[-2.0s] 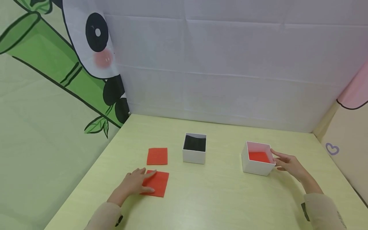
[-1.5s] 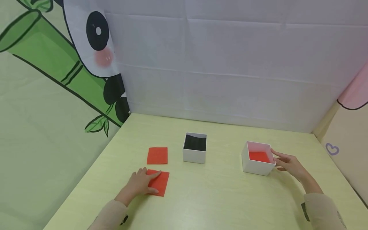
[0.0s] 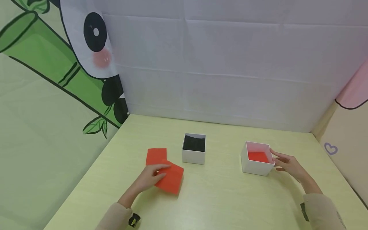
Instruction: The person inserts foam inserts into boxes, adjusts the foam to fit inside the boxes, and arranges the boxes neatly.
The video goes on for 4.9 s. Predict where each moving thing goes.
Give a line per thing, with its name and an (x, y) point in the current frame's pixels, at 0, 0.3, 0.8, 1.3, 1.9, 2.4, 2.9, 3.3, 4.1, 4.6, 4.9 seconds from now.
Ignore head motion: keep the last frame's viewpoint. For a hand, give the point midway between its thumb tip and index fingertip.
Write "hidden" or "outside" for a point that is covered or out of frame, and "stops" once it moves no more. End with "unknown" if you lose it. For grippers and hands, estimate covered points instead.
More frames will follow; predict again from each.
red foam square: (170, 178) (179, 176) (193, 173) (207, 171) (222, 168) (230, 164) (236, 157) (241, 154) (253, 152) (257, 152) (259, 153)
left hand: (164, 170) (171, 169) (184, 167) (197, 165) (211, 162) (219, 158) (224, 151) (229, 148) (239, 144) (243, 146) (244, 148)

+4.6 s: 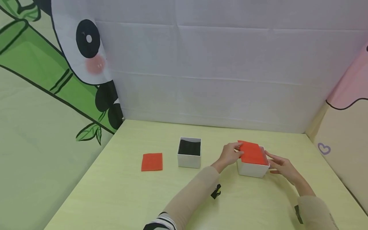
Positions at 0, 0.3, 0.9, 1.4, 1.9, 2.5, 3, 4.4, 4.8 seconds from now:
left hand: (238, 147) (239, 149) (241, 150) (240, 155) (243, 150) (244, 160) (245, 159) (257, 159) (247, 161)

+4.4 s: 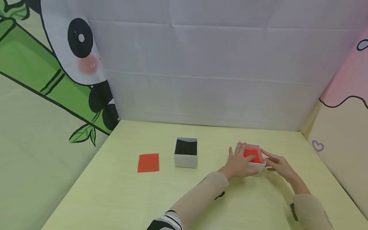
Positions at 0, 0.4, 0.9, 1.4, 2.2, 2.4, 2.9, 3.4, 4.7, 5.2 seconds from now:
left hand: (251, 162) (241, 164) (237, 163) (227, 168) (204, 172) (197, 172) (177, 165) (162, 161) (150, 160) (150, 161)

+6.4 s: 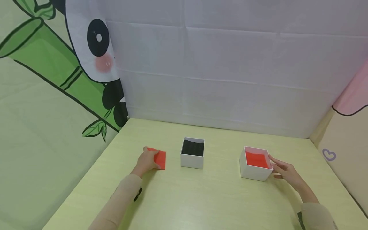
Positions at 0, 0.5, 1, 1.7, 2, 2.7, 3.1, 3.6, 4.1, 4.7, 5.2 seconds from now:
red foam square: (157, 158) (157, 158) (156, 160) (159, 167) (161, 170) (169, 176) (179, 180) (195, 173) (210, 170) (223, 170) (235, 163)
left hand: (155, 158) (153, 158) (152, 158) (154, 164) (155, 165) (163, 170) (173, 172) (188, 171) (202, 169) (215, 168) (226, 158)

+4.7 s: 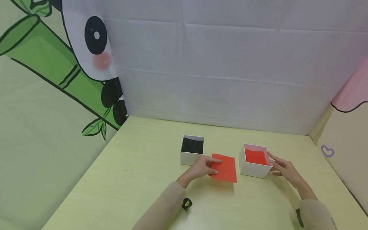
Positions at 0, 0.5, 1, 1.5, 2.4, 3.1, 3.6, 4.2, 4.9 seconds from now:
red foam square: (223, 168) (235, 161) (249, 154) (256, 151) stops
left hand: (215, 166) (226, 156) (237, 149) (243, 145) (245, 148) (248, 155) (246, 158) (249, 154) (250, 159)

